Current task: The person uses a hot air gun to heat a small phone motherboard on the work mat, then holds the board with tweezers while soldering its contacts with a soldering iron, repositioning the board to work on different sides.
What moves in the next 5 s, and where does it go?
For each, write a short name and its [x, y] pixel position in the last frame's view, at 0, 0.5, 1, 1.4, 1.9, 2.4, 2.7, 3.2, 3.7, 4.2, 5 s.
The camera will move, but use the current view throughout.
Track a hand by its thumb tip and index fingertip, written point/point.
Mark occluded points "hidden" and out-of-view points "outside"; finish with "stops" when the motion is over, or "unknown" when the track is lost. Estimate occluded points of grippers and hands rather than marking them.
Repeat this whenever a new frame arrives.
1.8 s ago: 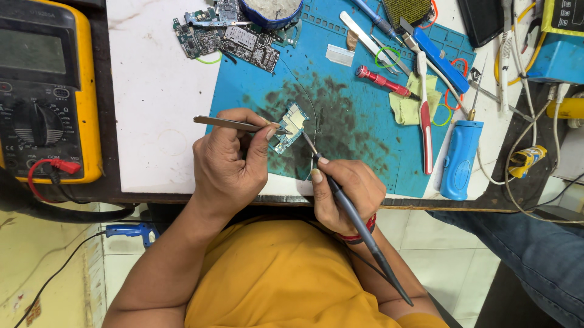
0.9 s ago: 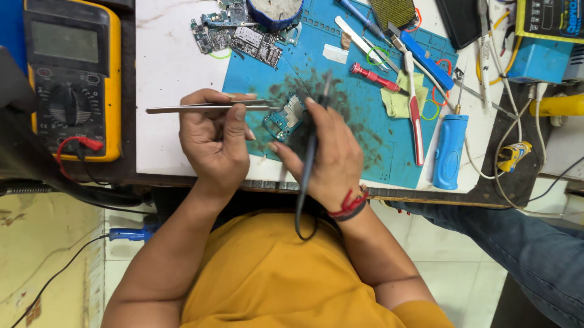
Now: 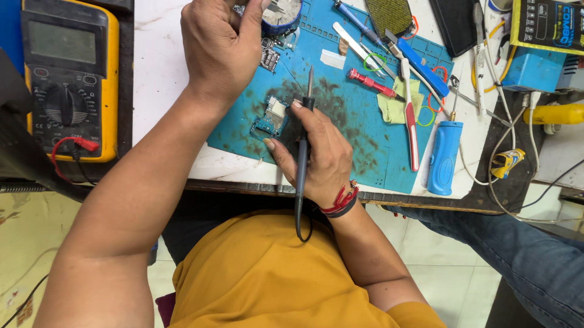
metal tweezers: [245, 3] [238, 5] [224, 22] [213, 36] [237, 130] [240, 132] [239, 132] [238, 133] [217, 129] [218, 131] [234, 148]
dark grey soldering iron: [303, 149] [304, 149] [304, 149] [337, 161] [344, 195] [343, 196] [343, 196] [342, 197] [313, 162] [316, 161] [339, 209]
left hand: outside/[259, 1] outside/[252, 16] outside/[238, 28] [250, 46]/[239, 40] [263, 127]/[253, 124] [264, 128]/[256, 126] [264, 128]/[254, 126] [263, 128]/[253, 126] [246, 126]/[232, 119] [246, 130]/[232, 121] [260, 143]/[247, 139]
right hand: [270, 140]/[296, 103] [270, 140]/[297, 103] [271, 139]/[298, 103] [317, 137]/[337, 116] [310, 158]/[316, 152] [309, 160]/[314, 156] [309, 160]/[314, 156] [308, 163]/[314, 158] [286, 158]/[302, 122] [285, 146]/[319, 108] [305, 173]/[314, 169]

